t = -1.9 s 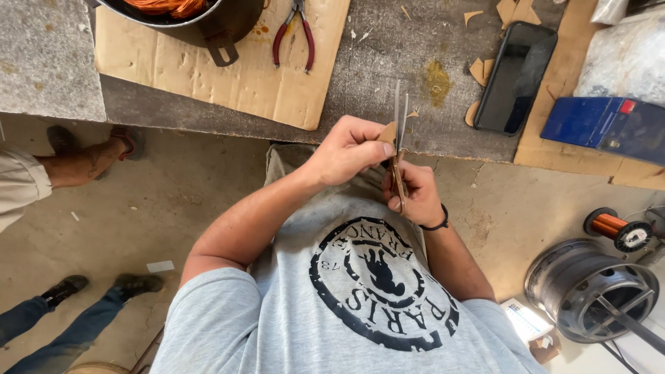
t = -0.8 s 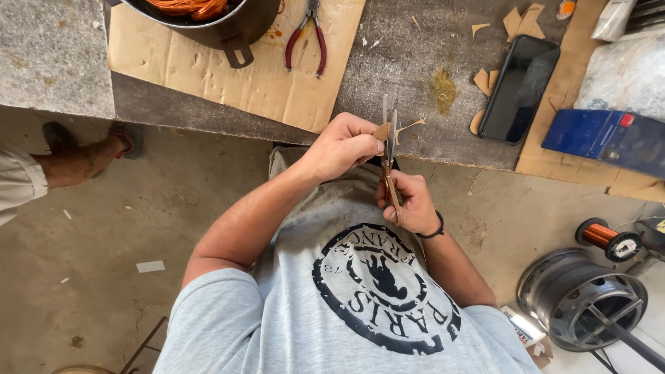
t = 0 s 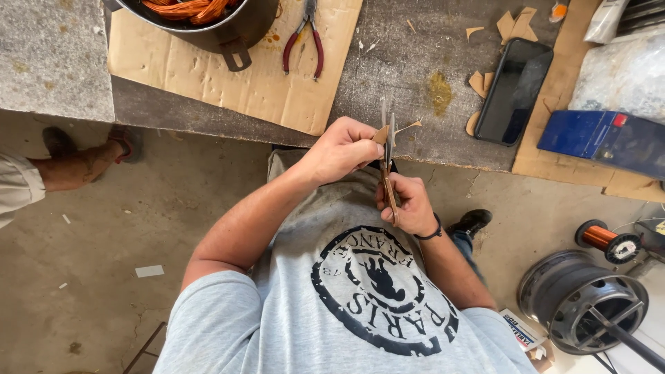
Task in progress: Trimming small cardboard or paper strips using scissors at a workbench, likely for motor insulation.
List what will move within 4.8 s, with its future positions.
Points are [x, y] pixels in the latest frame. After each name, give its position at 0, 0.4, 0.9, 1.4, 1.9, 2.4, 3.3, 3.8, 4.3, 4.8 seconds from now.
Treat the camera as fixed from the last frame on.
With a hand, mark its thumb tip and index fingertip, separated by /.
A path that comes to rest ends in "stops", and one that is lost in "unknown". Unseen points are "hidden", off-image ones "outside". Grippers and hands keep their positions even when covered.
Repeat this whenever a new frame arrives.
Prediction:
brass-handled scissors: [388, 162] [386, 162] [390, 164] [389, 163] [390, 162] [492, 134] [536, 121] [539, 119] [532, 115] [543, 113]
small rounded cardboard piece: [380, 135] [380, 136] [384, 140] [383, 140] [385, 143] [418, 134] [469, 120] [471, 123] [472, 126] [474, 129]
left hand: [381, 150]/[364, 163] [381, 151]/[364, 164] [385, 154]/[369, 167] [383, 155]/[366, 168] [385, 157]/[369, 169] [399, 142]/[374, 142] [456, 121]/[437, 125] [463, 118]/[452, 121] [475, 122]/[449, 111] [473, 80]/[474, 65]
right hand: [379, 218]/[378, 202] [381, 217]/[378, 205] [382, 217]/[378, 201] [380, 216]/[380, 203] [374, 212]/[377, 201] [445, 181]/[454, 164] [490, 138]/[498, 141] [494, 141]/[497, 139] [485, 133]/[495, 139] [499, 136]/[501, 136]

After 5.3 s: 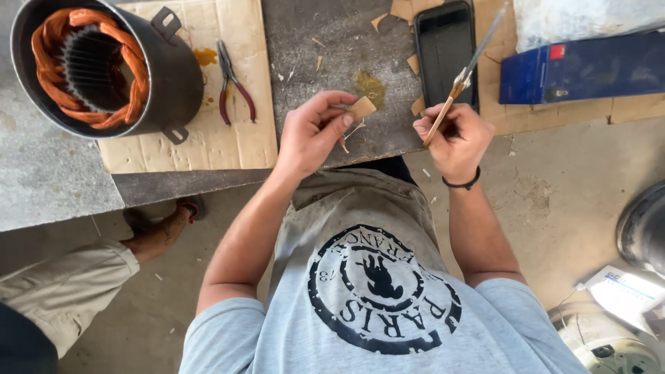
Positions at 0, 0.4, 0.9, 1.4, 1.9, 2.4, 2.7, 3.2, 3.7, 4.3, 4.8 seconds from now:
brass-handled scissors: [462, 80] [384, 102] [344, 179] [339, 182] [338, 183] [340, 182] [341, 182] [338, 182] stops
small brown cardboard strip: [361, 108] [366, 175] [303, 165] [297, 169] [302, 167] [302, 169] [299, 170] [293, 169] [286, 170] [282, 174] [280, 175]
left hand: [351, 119]/[354, 101] [364, 181]/[356, 180] [304, 171]/[305, 174] [301, 171]/[301, 173] [302, 171]/[303, 173] [304, 174]/[305, 176] [296, 177]/[299, 179] [288, 177]/[288, 182] [282, 180]/[277, 184] [277, 183]/[273, 187] [276, 186]/[273, 188]
right hand: [414, 117]/[429, 118] [354, 153]/[365, 146] [342, 240]/[344, 209] [334, 240]/[340, 213] [333, 240]/[339, 213] [336, 240]/[342, 216] [338, 239]/[345, 217] stops

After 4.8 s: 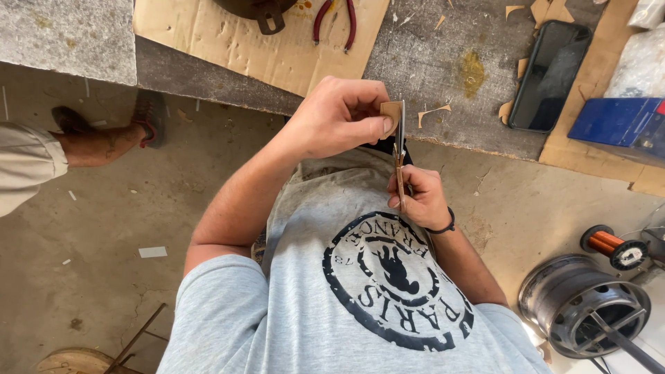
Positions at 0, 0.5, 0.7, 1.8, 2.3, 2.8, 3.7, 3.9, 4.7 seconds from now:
brass-handled scissors: [399, 153] [394, 154] [391, 150] [434, 123] [422, 141] [378, 185] [381, 180] [383, 177] [426, 118]
small brown cardboard strip: [390, 113] [380, 114] [376, 113] [398, 178] [393, 196] [387, 236] [384, 232] [385, 230] [386, 171]
left hand: [386, 123]/[383, 123] [375, 125]/[379, 125] [369, 124]/[369, 127] [306, 183]/[312, 180] [308, 240]/[286, 255] [318, 237]/[335, 223] [354, 206]/[346, 200] [325, 215]/[298, 223] [379, 191]/[382, 170]
right hand: [386, 205]/[390, 192] [386, 203]/[389, 191] [383, 199]/[391, 192] [409, 167]/[414, 167] [404, 191]/[407, 183] [392, 227]/[388, 223] [390, 225]/[387, 219] [391, 222]/[387, 215] [394, 161]/[399, 161]

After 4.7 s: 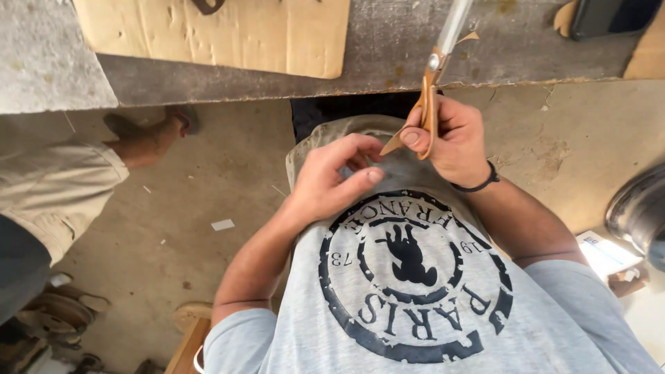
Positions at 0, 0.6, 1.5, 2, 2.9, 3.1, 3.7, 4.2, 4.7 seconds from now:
brass-handled scissors: [435, 62] [403, 123] [409, 117] [407, 119] [396, 113] [396, 114] [435, 80] [440, 72] [393, 131]
small brown cardboard strip: [393, 143] [387, 104] [400, 95] [394, 94] [365, 92] [364, 93] [388, 140] [407, 130] [372, 86]
left hand: [381, 177]/[384, 147] [372, 110]/[374, 123] [390, 106]/[389, 113] [384, 107]/[383, 110] [349, 90]/[349, 104] [349, 88]/[346, 101] [381, 147]/[374, 144] [397, 142]/[392, 140] [368, 102]/[366, 110]
right hand: [400, 131]/[408, 127] [398, 192]/[397, 161] [402, 193]/[396, 159] [400, 188]/[397, 158] [393, 185]/[390, 161] [391, 185]/[391, 163] [393, 155]/[406, 140] [396, 141]/[412, 137] [396, 201]/[393, 167]

